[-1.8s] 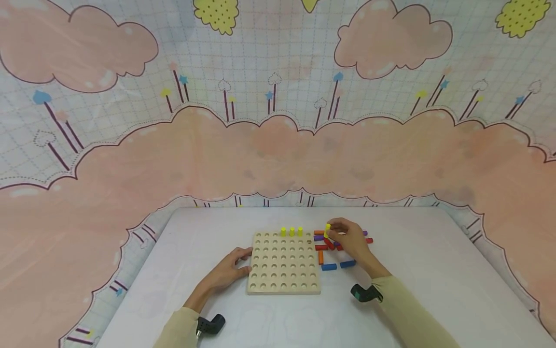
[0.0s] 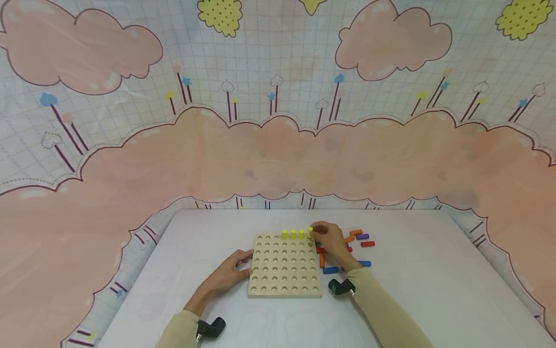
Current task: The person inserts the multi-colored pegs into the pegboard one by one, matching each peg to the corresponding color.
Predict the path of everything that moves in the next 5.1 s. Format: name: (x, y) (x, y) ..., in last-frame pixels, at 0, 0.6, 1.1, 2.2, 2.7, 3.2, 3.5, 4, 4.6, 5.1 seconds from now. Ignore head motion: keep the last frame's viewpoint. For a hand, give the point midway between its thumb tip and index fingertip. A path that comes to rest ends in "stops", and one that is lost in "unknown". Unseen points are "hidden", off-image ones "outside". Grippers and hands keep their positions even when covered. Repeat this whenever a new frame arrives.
red peg: (367, 245) (367, 245) (367, 245) (367, 245) (367, 245) (367, 245) (367, 245) (367, 243) (372, 241) (379, 240)
right hand: (305, 231) (305, 229) (311, 221) (345, 229) (364, 231) (369, 238) (369, 242) (368, 245) (372, 241) (374, 236)

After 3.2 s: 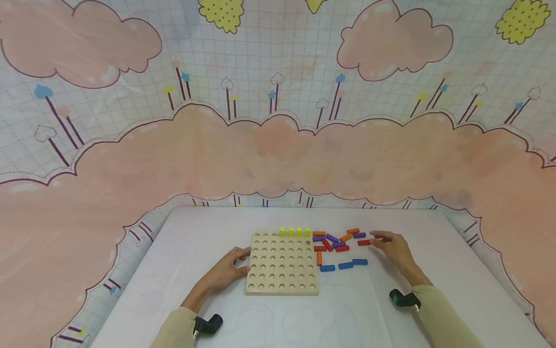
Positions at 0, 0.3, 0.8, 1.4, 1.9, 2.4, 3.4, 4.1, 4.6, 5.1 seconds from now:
red peg: (364, 243) (364, 243) (364, 242) (368, 240) (375, 240) (363, 233) (323, 229) (301, 230) (290, 232) (284, 234)
right hand: (365, 237) (365, 240) (364, 243) (368, 240) (370, 235) (359, 228) (317, 225) (295, 227) (284, 229) (279, 232)

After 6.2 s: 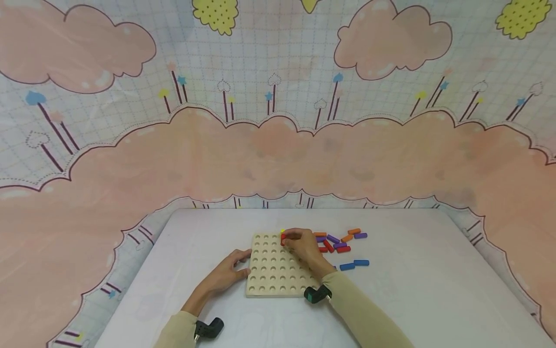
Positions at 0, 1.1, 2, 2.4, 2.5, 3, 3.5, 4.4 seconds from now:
right hand: (277, 238) (289, 231) (319, 230) (334, 234) (337, 235) (344, 244) stops

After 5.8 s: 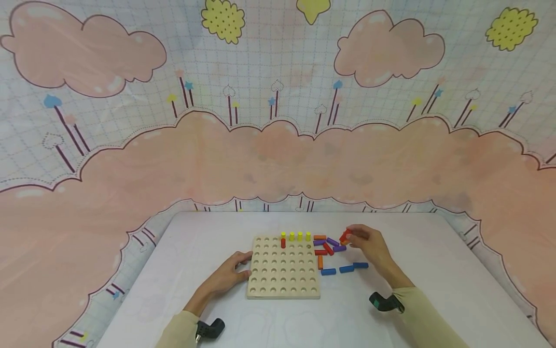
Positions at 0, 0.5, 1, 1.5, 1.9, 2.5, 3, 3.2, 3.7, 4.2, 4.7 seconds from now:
red peg: (345, 236) (331, 232) (315, 233) (301, 235) (295, 238) (291, 240) stops
right hand: (342, 231) (327, 229) (309, 230) (296, 234) (289, 238) (286, 240) (287, 240) (287, 241) (287, 239) (304, 233) (320, 235)

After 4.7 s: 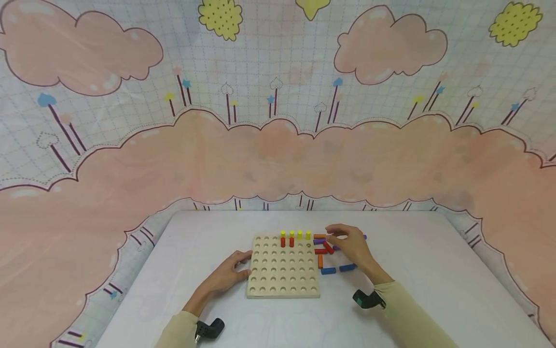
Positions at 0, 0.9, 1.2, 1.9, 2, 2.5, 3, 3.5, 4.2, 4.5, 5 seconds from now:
red peg: (328, 248) (328, 248) (328, 248) (327, 247) (327, 246) (326, 246) (328, 243) (331, 239) (333, 235) (332, 234) (326, 233)
right hand: (320, 233) (329, 247) (327, 249) (325, 250) (325, 250) (326, 249) (329, 244) (332, 237) (332, 229) (330, 228) (322, 229)

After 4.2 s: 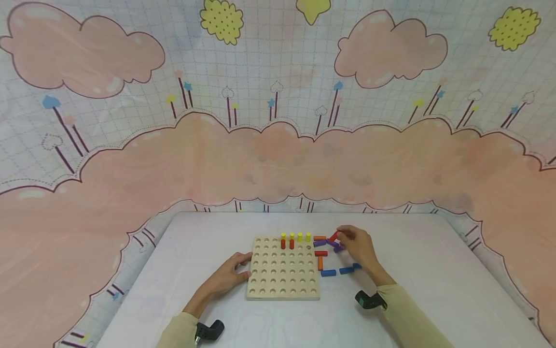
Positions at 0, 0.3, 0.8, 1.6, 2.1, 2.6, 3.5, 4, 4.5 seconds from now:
red peg: (334, 237) (332, 236) (327, 235) (306, 239) (301, 241) stops
right hand: (332, 231) (330, 230) (323, 231) (300, 237) (296, 239) (296, 241) (297, 238) (304, 231) (314, 236)

